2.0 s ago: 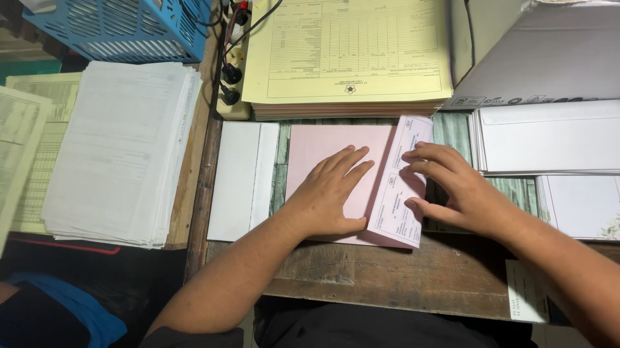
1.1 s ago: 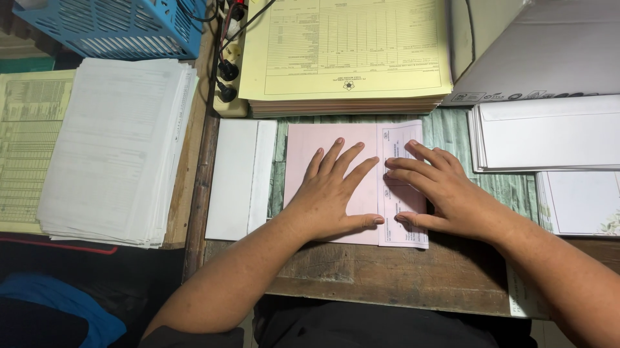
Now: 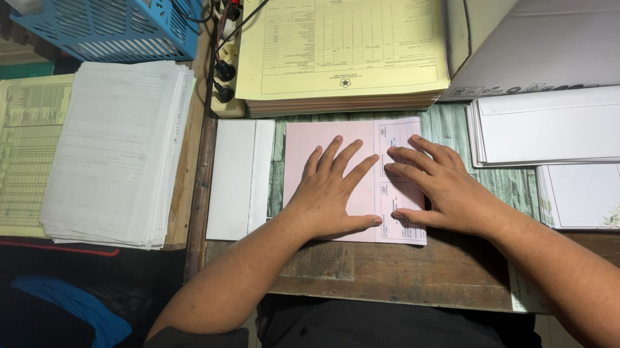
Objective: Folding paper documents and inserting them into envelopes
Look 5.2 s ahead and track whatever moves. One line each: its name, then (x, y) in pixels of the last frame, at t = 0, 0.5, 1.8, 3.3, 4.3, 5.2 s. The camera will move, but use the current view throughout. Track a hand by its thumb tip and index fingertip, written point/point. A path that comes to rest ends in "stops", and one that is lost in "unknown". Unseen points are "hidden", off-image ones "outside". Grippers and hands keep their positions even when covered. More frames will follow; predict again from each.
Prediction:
pink printed paper form: (355, 181) (354, 181) (354, 181) (355, 183) (356, 183) (391, 174)
left hand: (381, 223)/(374, 158) (381, 224)/(375, 157) (382, 240)/(374, 157) (380, 247)/(376, 157) (381, 247)/(376, 157) (327, 206)/(276, 120)
right hand: (393, 216)/(386, 168) (392, 216)/(385, 168) (392, 225)/(386, 168) (393, 205)/(408, 140) (415, 198)/(408, 150) (450, 184)/(455, 173)

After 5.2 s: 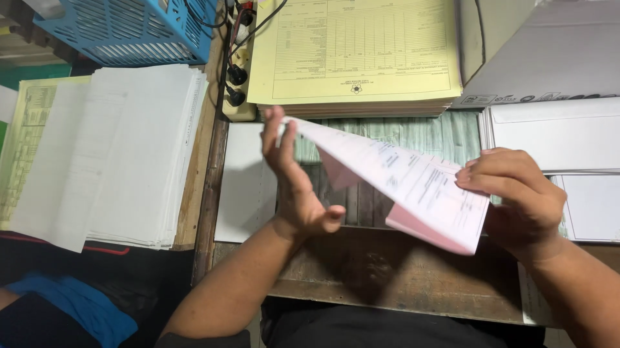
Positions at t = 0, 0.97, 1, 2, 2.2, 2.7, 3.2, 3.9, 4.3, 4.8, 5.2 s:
pink printed paper form: (402, 182) (391, 195) (391, 194) (371, 188) stops
left hand: (338, 212)/(290, 126) (378, 235)/(381, 186) (376, 235)/(381, 186) (380, 219)/(377, 162) (377, 218)/(376, 163) (377, 214)/(382, 162) (379, 214)/(383, 163) (382, 230)/(383, 161) (382, 230)/(383, 161) (381, 243)/(384, 162) (381, 246)/(380, 164)
right hand: (461, 193)/(467, 182) (446, 183)/(445, 187) (445, 182)/(447, 187) (400, 207)/(393, 176) (402, 209)/(402, 171) (410, 218)/(407, 181) (412, 219)/(412, 180) (413, 225)/(410, 177) (413, 225)/(409, 176) (414, 258)/(400, 175) (393, 195)/(404, 135)

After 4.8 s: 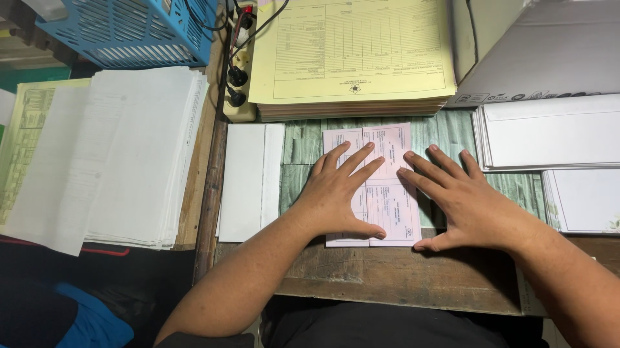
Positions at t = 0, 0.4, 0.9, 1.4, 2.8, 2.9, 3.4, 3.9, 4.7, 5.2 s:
pink printed paper form: (371, 185) (371, 185) (370, 188) (370, 188) (421, 153) (414, 183) (375, 195) (389, 193) (393, 190) (395, 191)
left hand: (383, 238)/(383, 158) (383, 240)/(380, 160) (380, 250)/(381, 159) (381, 250)/(382, 159) (322, 155)/(339, 132) (316, 144)/(344, 136) (350, 191)/(324, 121) (368, 187)/(378, 167) (389, 214)/(389, 172) (397, 223)/(399, 168)
right hand: (414, 253)/(399, 171) (393, 192)/(402, 133) (420, 277)/(411, 211) (429, 235)/(420, 191) (449, 182)/(456, 157) (436, 203)/(446, 182) (425, 202)/(401, 172) (409, 210)/(407, 171) (413, 222)/(413, 162) (416, 233)/(416, 163)

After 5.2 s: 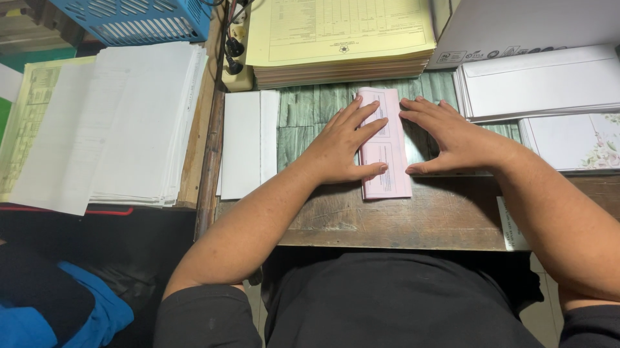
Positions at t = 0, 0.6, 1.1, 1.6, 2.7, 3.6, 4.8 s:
left hand: (386, 172)/(387, 122) (390, 182)/(390, 126) (391, 180)/(393, 123) (390, 180)/(394, 123) (391, 180)/(395, 123) (391, 167)/(376, 109) (383, 176)/(382, 132)
right hand: (404, 179)/(403, 118) (406, 180)/(401, 118) (412, 172)/(398, 113) (413, 172)/(399, 114) (414, 172)/(400, 117) (396, 183)/(391, 110) (397, 182)/(392, 110)

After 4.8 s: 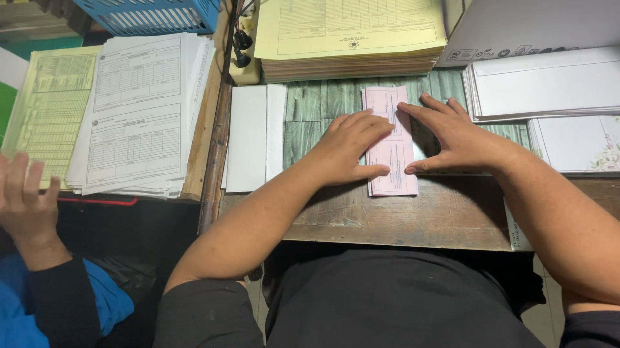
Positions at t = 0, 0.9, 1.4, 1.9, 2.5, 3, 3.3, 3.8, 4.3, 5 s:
pink printed paper form: (389, 141) (395, 141) (395, 142) (396, 142) (397, 145) (406, 160) stops
white envelope: (550, 83) (550, 83) (559, 77) (471, 95) (393, 129) (389, 113) (400, 108) (391, 100) (396, 107) (396, 112)
left hand: (389, 173)/(390, 129) (397, 178)/(388, 107) (399, 170)/(400, 128) (404, 173)/(398, 134) (406, 182)/(394, 148) (416, 139)/(402, 140) (398, 168)/(402, 135) (388, 138)/(378, 131) (397, 150)/(388, 152) (396, 124)/(383, 142)
right hand: (403, 179)/(399, 107) (442, 144)/(439, 111) (512, 111)/(512, 105) (446, 110)/(448, 108) (419, 133)/(404, 90) (410, 137)/(417, 82) (418, 129)/(417, 102) (414, 127)/(408, 101) (402, 135)/(403, 109) (406, 138)/(417, 86)

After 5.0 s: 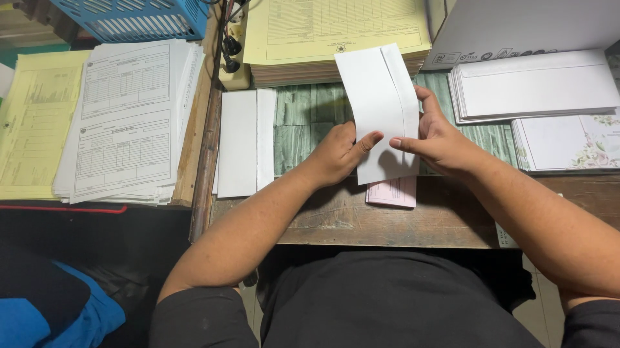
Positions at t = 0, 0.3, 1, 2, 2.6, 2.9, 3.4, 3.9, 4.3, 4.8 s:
pink printed paper form: (391, 164) (391, 164) (391, 164) (391, 164) (396, 152) (404, 159) (499, 88) (436, 100) (424, 110) (420, 119)
white envelope: (382, 114) (379, 114) (377, 125) (381, 120) (365, 111) (360, 107) stops
left hand: (383, 126)/(371, 144) (379, 126)/(366, 107) (369, 116)/(343, 91) (375, 140)/(351, 73) (353, 127)/(353, 82) (345, 121)/(349, 85) (366, 133)/(341, 70) (369, 130)/(325, 65) (376, 135)/(315, 65) (382, 142)/(324, 66)
right hand: (394, 140)/(403, 88) (390, 144)/(394, 101) (392, 143)/(399, 101) (383, 135)/(396, 112) (385, 159)/(373, 149) (394, 158)/(394, 148) (539, 81)/(457, 69) (438, 108)/(425, 95) (420, 117)/(410, 106) (415, 123)/(401, 116)

